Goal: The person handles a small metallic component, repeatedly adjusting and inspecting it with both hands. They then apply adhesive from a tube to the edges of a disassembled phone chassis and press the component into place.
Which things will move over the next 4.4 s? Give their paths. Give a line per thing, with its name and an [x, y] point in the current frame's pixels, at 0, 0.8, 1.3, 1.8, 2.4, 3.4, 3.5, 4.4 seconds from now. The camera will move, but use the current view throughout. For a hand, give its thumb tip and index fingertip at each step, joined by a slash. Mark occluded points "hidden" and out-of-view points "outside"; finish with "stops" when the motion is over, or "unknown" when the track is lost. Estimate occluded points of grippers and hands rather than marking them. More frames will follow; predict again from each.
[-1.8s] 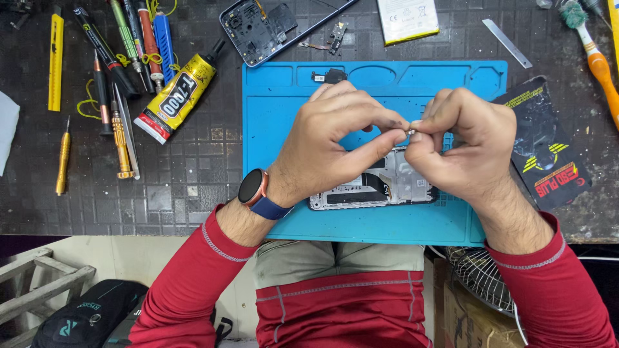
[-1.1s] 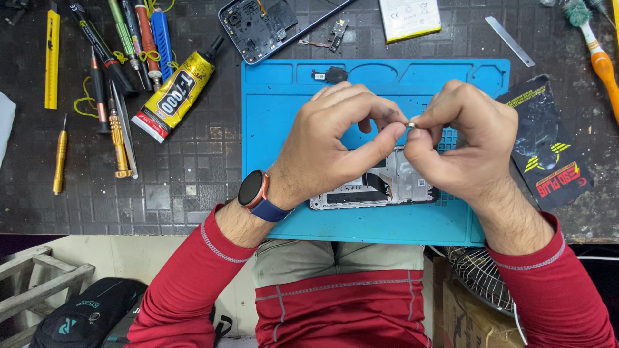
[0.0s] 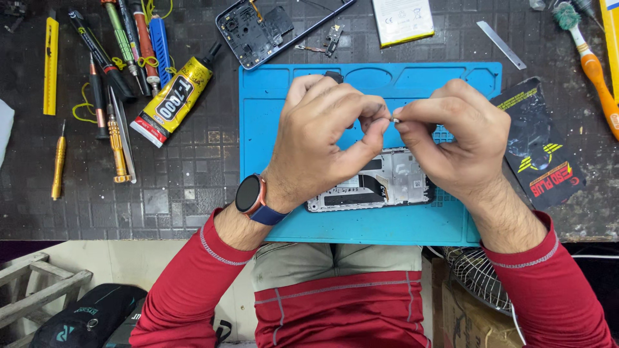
small metallic component: [396, 121] [403, 121] [398, 121] [392, 122] [389, 120] [384, 118] stops
left hand: [385, 125]/[378, 120] [393, 133]/[397, 118] [389, 130]/[395, 116] [384, 132]/[387, 118] [381, 130]/[384, 120] [376, 128]/[371, 126] [378, 128]/[372, 125] [378, 125]/[364, 130]
right hand: [401, 114]/[408, 110] [402, 116]/[423, 121] [396, 124]/[416, 127] [392, 123]/[412, 129] [388, 116]/[406, 121] [389, 118]/[397, 111] stops

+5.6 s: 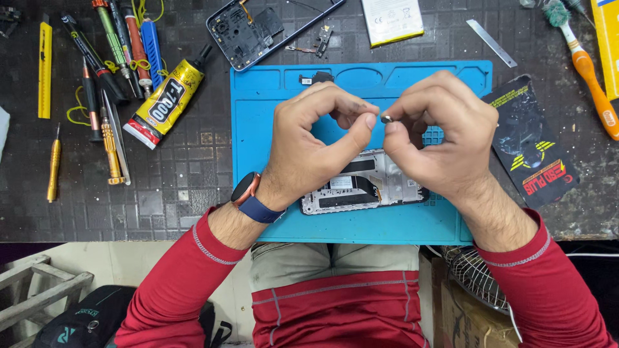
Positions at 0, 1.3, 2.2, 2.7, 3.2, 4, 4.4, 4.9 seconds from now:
left hand: [369, 121]/[369, 114] [377, 136]/[380, 121] [373, 126]/[373, 113] [369, 125]/[367, 119] [373, 131]/[364, 123] [374, 131]/[364, 124] stops
right hand: [394, 117]/[399, 116] [404, 115]/[403, 116] [388, 122]/[395, 115] [389, 121]/[389, 114] [386, 123]/[387, 116] [383, 124]/[381, 118] stops

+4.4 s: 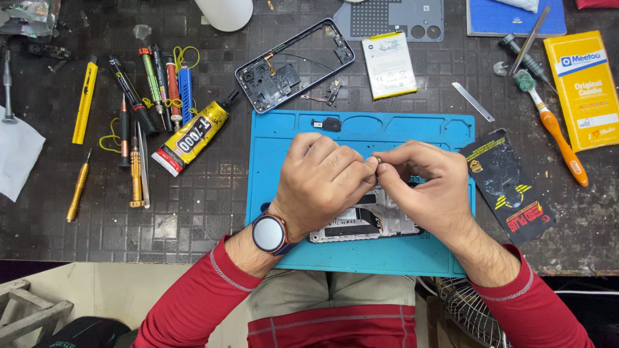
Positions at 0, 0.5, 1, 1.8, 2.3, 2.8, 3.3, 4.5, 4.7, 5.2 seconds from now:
small metallic component: [377, 159] [380, 162] [381, 162] [385, 158] [372, 151] [363, 147] [359, 150] [358, 163] [360, 165] [370, 164]
small round metal disc: hidden hidden hidden hidden [386, 151] hidden hidden [384, 159] stops
left hand: [375, 169]/[370, 163] [378, 168]/[370, 165] [377, 169]/[368, 165] [376, 165]/[370, 163] [366, 159]/[363, 151] [356, 152]/[355, 150] [354, 154]/[351, 154] [351, 163]/[347, 163] [354, 163]/[348, 165] [362, 164]/[362, 168]
right hand: [381, 165]/[380, 162] [384, 165]/[380, 161] [385, 165]/[382, 163] [385, 160]/[384, 152] [385, 156]/[384, 151] [449, 141]/[436, 154] [447, 140]/[437, 164] [386, 165]/[388, 150] [384, 168]/[382, 153] [383, 171]/[389, 155]

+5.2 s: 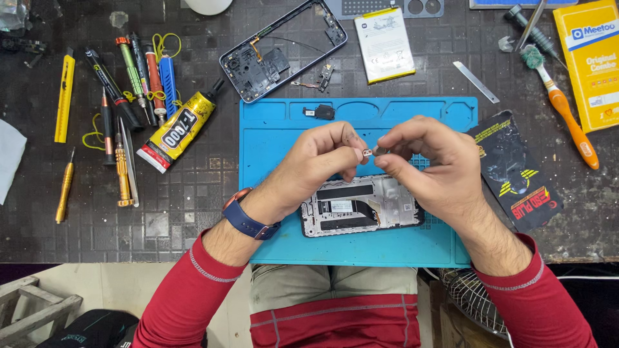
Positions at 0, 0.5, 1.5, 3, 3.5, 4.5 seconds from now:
small metallic component: [367, 153] [366, 148] [369, 172] [366, 169] [367, 166] [368, 162]
small round metal disc: [380, 151] [383, 148] [384, 171] [378, 175] [384, 171] [383, 172]
left hand: [358, 153]/[358, 157] [358, 148]/[356, 152] [361, 170]/[357, 171] [359, 166]/[357, 171] [360, 163]/[358, 169] [358, 160]/[356, 167]
right hand: [381, 160]/[387, 142] [389, 153]/[391, 141] [379, 181]/[388, 157] [375, 177]/[375, 163] [385, 170]/[379, 159] [384, 171]/[380, 161]

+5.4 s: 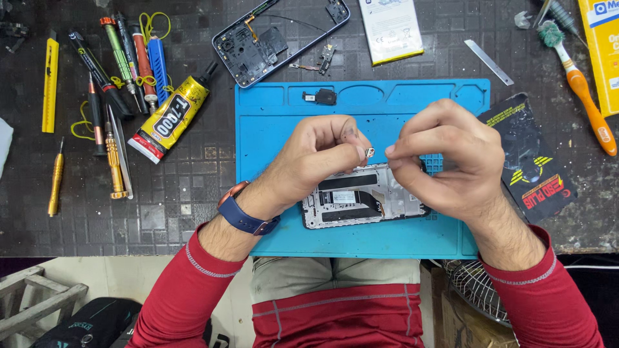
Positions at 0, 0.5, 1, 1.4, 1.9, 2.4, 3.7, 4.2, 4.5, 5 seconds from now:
small round metal disc: [395, 161] [396, 156] [398, 150] [400, 145] [398, 148] [399, 145] [385, 157] [380, 162] stops
right hand: [391, 153]/[398, 149] [399, 149]/[401, 144] [396, 145]/[405, 136] [398, 146]/[402, 133] [399, 152]/[412, 151] [402, 146]/[403, 135] [376, 168]/[393, 148] [373, 168]/[387, 149] stops

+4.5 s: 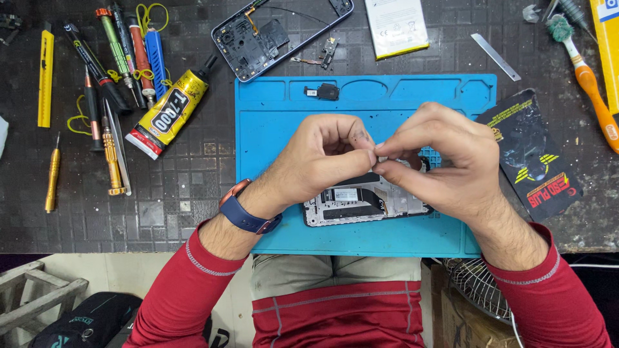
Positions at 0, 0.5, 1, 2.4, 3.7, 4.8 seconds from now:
small metallic component: [376, 159] [377, 158] [380, 159] hidden [399, 164] [403, 157]
left hand: [369, 157]/[367, 161] [370, 156]/[367, 160] [371, 158]/[369, 163] [380, 156]/[374, 152] [393, 173]/[387, 159] [391, 173]/[393, 155]
right hand: [378, 164]/[389, 147] [378, 163]/[391, 145] [377, 164]/[393, 147] [381, 149]/[396, 141] [397, 158]/[408, 151] [400, 157]/[407, 146]

